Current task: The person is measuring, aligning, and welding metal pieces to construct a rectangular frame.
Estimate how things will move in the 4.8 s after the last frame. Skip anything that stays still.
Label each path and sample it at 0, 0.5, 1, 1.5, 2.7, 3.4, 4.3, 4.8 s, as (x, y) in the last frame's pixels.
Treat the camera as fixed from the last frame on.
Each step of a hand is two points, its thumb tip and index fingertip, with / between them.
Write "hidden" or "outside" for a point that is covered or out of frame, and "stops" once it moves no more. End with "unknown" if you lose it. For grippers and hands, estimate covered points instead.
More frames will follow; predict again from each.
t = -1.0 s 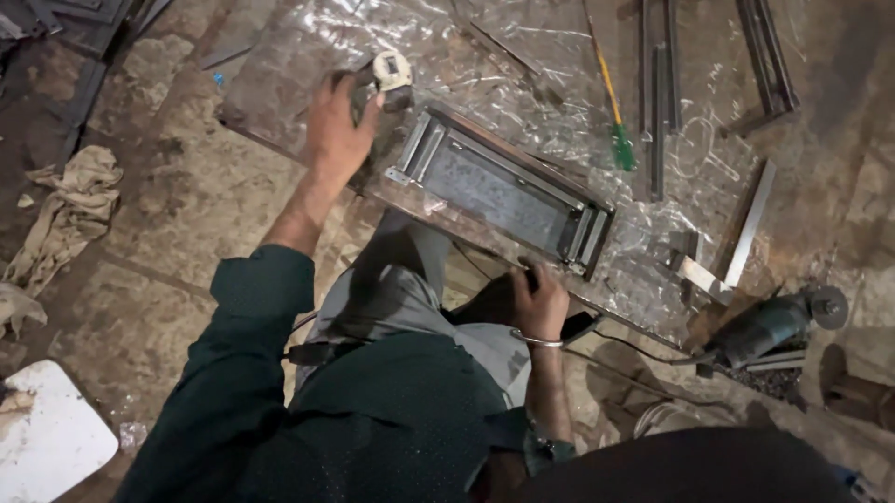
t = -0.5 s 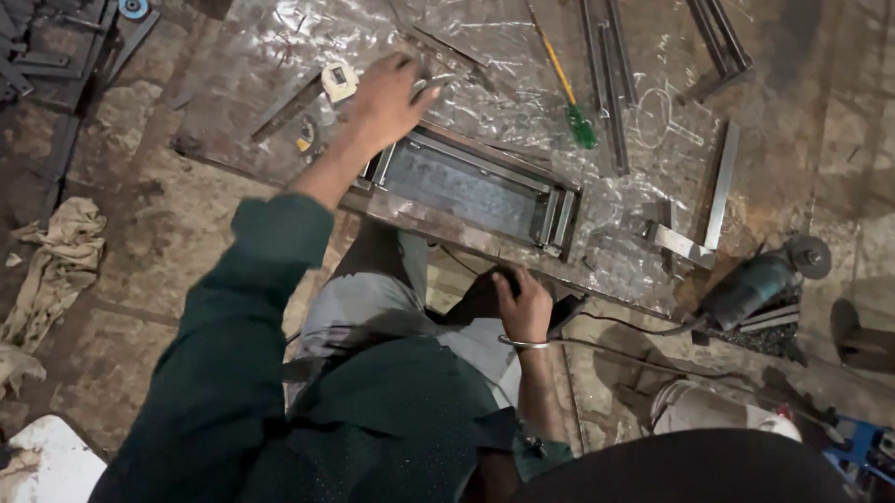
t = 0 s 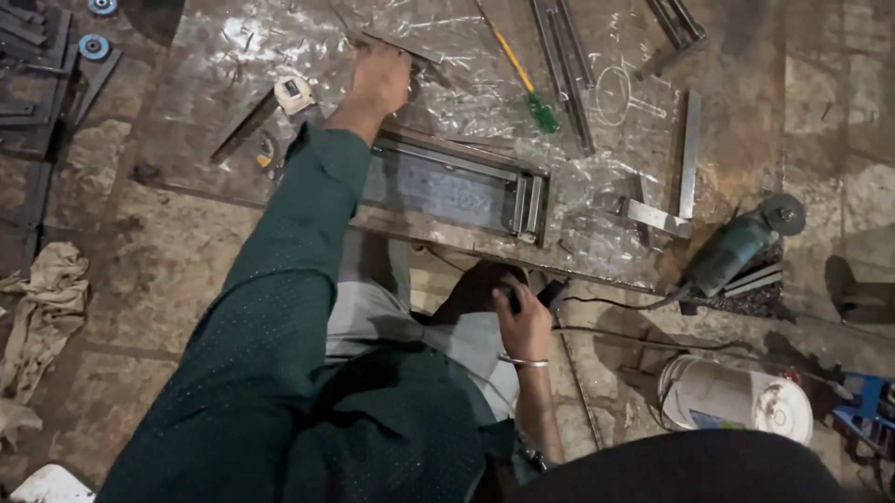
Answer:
short flat metal piece: (417, 66) (415, 65) (419, 57) (443, 116) (456, 49) (437, 54) (438, 55) (445, 44)
small dark welding glass: (510, 296) (508, 293) (508, 294) (503, 290) (505, 299) (501, 294) (490, 296) (490, 299)
left hand: (397, 81)/(402, 62) (398, 76)/(405, 59) (393, 77)/(402, 66) (413, 108)/(403, 92) (391, 55)/(377, 47) (394, 81)/(384, 74) (387, 83)/(372, 78) (391, 86)/(381, 78)
right hand: (496, 293)/(508, 287) (495, 290)/(505, 280) (495, 292)/(506, 286) (491, 288)/(498, 277) (493, 295)/(501, 284) (489, 289)/(494, 278) (479, 295)/(486, 284) (477, 296)/(484, 285)

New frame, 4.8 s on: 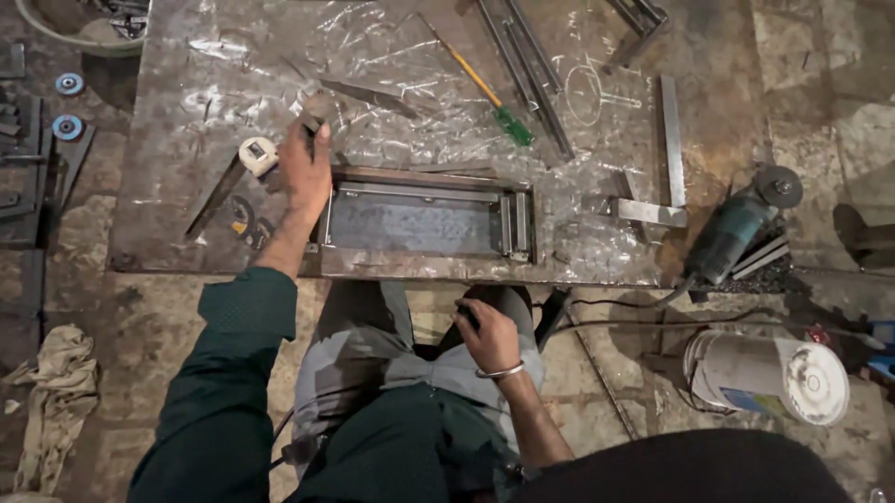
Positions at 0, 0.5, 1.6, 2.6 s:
small dark welding glass: (468, 316) (469, 314) (453, 305) (451, 315)
left hand: (325, 126)/(315, 118) (333, 127)/(313, 121) (293, 151)/(299, 146) (340, 135)/(324, 133)
right hand: (455, 316)/(461, 303) (458, 313)/(460, 300) (443, 305)/(442, 296) (440, 312)/(439, 312)

